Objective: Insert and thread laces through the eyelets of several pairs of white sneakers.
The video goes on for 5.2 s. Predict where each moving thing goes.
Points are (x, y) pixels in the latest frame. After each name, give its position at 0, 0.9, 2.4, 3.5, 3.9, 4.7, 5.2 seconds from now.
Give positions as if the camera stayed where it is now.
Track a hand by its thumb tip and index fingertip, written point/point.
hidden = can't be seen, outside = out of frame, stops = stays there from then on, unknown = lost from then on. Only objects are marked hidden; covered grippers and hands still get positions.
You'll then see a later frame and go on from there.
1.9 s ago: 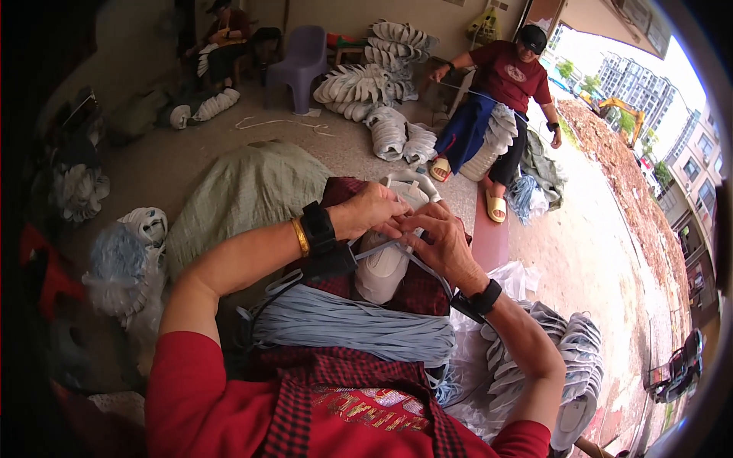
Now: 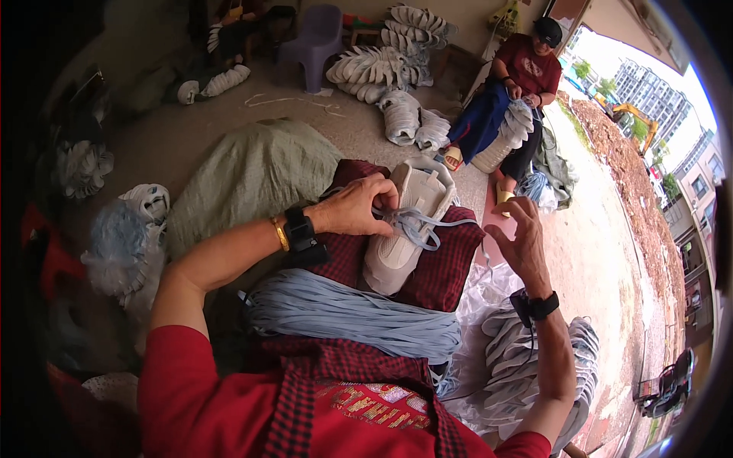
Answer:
left hand: (391, 231)/(391, 205) (391, 221)/(392, 209) (384, 213)/(387, 199) (117, 83)/(122, 72) (101, 96)/(102, 85) (388, 206)/(387, 203) (387, 207)/(389, 198)
right hand: (491, 223)/(500, 211) (457, 232)/(451, 226) (444, 216)/(445, 213) (666, 285)/(667, 277) (627, 282)/(630, 272) (445, 224)/(445, 223) (436, 220)/(438, 219)

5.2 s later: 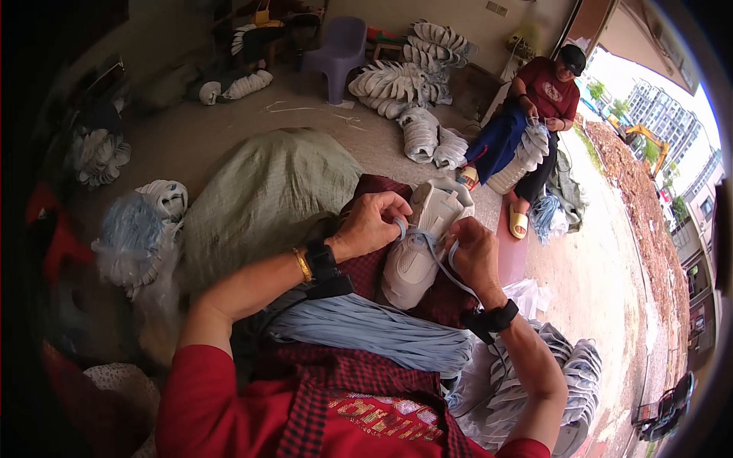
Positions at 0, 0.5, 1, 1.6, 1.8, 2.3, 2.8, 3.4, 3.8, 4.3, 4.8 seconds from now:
left hand: (404, 222)/(406, 213) (404, 222)/(415, 208) (405, 213)/(418, 211) (411, 223)/(410, 222) (470, 216)/(465, 213) (448, 171)/(452, 194) (249, 110)/(260, 111) (400, 239)/(405, 226) (408, 238)/(409, 234) (408, 224)/(411, 213) (403, 219)/(409, 208)
right hand: (450, 236)/(452, 236) (453, 239)/(457, 229) (456, 238)/(452, 226) (440, 232)/(441, 233) (492, 166)/(477, 170) (449, 229)/(452, 223) (601, 244)/(592, 236) (458, 261)/(455, 246) (455, 245)/(457, 245) (510, 206)/(511, 212) (452, 268)/(457, 257)

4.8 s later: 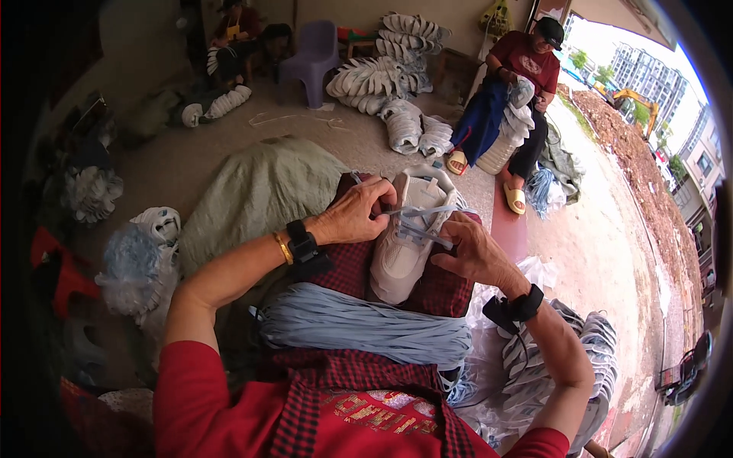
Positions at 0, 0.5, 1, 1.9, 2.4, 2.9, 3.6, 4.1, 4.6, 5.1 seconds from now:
light blue shoelace: (413, 222) (415, 218) (410, 220) (416, 224) (416, 236) (413, 226) (413, 227) (413, 228) (414, 228) (393, 223)
left hand: (386, 213)/(391, 201) (328, 170)/(326, 174) (380, 210)/(390, 194) (187, 121)/(191, 114) (126, 129)/(128, 115) (378, 177)/(387, 174) (388, 204)/(389, 198) (394, 207)/(394, 202) (392, 206)/(407, 193) (387, 212)/(395, 204)
right hand: (442, 257)/(446, 246) (455, 222)/(455, 205) (455, 219)/(458, 214) (560, 253)/(562, 249) (672, 282)/(672, 275) (454, 227)/(459, 226) (444, 229)/(450, 226) (441, 232)/(443, 226) (463, 225)/(456, 217) (403, 205)/(408, 202)

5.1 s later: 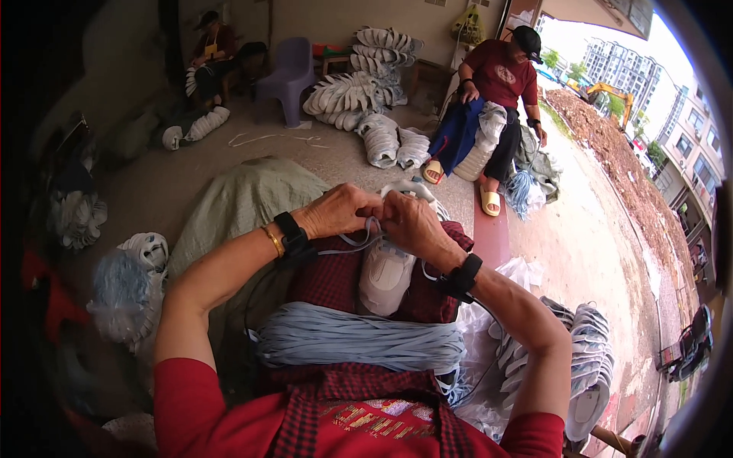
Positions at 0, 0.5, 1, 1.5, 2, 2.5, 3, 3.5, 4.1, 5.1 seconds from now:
light blue shoelace: (378, 237) (407, 249) (399, 245) (403, 247) (403, 245) (409, 252) (410, 239) (414, 249) (404, 242) (405, 243)
left hand: (371, 227)/(378, 219) (436, 219)/(439, 212) (387, 218)/(381, 213) (386, 218)/(381, 215) (392, 220)/(393, 221) (395, 221)/(403, 210) (387, 204)/(387, 199) (403, 232)/(405, 230) (387, 215)/(386, 215) (403, 230)/(404, 225)
right hand: (386, 219)/(391, 216) (465, 218)/(472, 214) (414, 210)/(414, 198) (415, 203)/(413, 198) (419, 219)/(422, 199) (415, 225)/(411, 205) (524, 227)/(521, 224) (429, 245)/(433, 241) (429, 244)/(420, 217) (422, 245)/(421, 247)

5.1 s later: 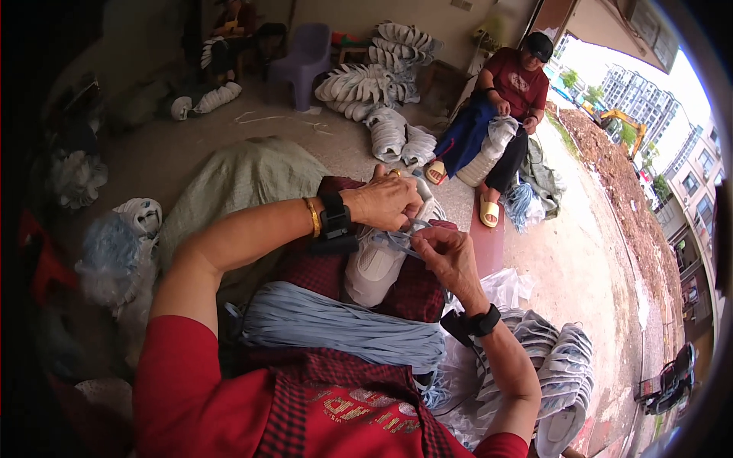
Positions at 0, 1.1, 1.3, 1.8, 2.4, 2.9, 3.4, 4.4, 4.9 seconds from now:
left hand: (399, 223)/(401, 218) (384, 205)/(386, 201) (383, 205)/(385, 201) (381, 208)/(389, 199) (199, 134)/(196, 133) (372, 225)/(365, 215) (377, 236)/(375, 207) (337, 172)/(324, 178) (368, 210)/(373, 195)
right hand: (416, 240)/(415, 242) (411, 218)/(410, 215) (409, 219)/(408, 218) (404, 220)/(409, 219) (536, 214)/(524, 221) (433, 219)/(437, 222) (481, 208)/(485, 216) (428, 237)/(420, 224) (420, 221)/(418, 210)

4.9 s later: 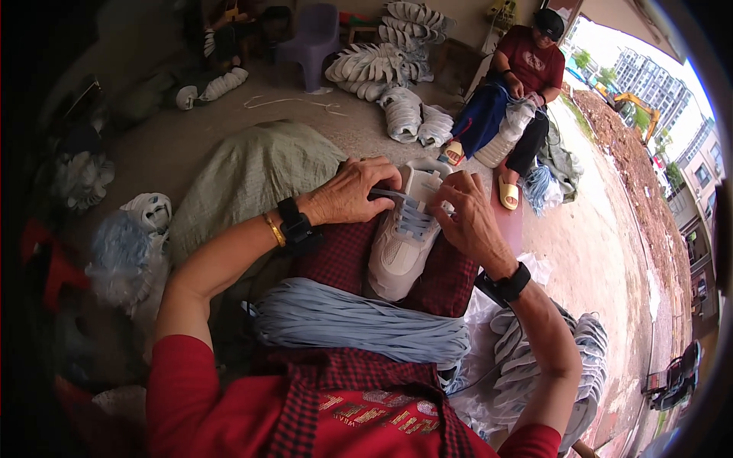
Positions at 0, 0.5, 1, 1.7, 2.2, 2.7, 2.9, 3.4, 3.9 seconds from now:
left hand: (386, 197)/(391, 181) (370, 185)/(376, 178) (189, 124)/(192, 117) (304, 127)/(314, 118) (384, 193)/(390, 188) (387, 196)/(390, 189) (387, 195)/(393, 188) (389, 195)/(399, 190) (397, 186)/(421, 181)
right hand: (442, 210)/(440, 198) (460, 220)/(464, 213) (592, 259)/(591, 259) (492, 214)/(492, 211) (445, 219)/(450, 219) (441, 214)/(445, 200) (447, 217)/(443, 201) (454, 223)/(441, 212) (442, 207)/(451, 208)

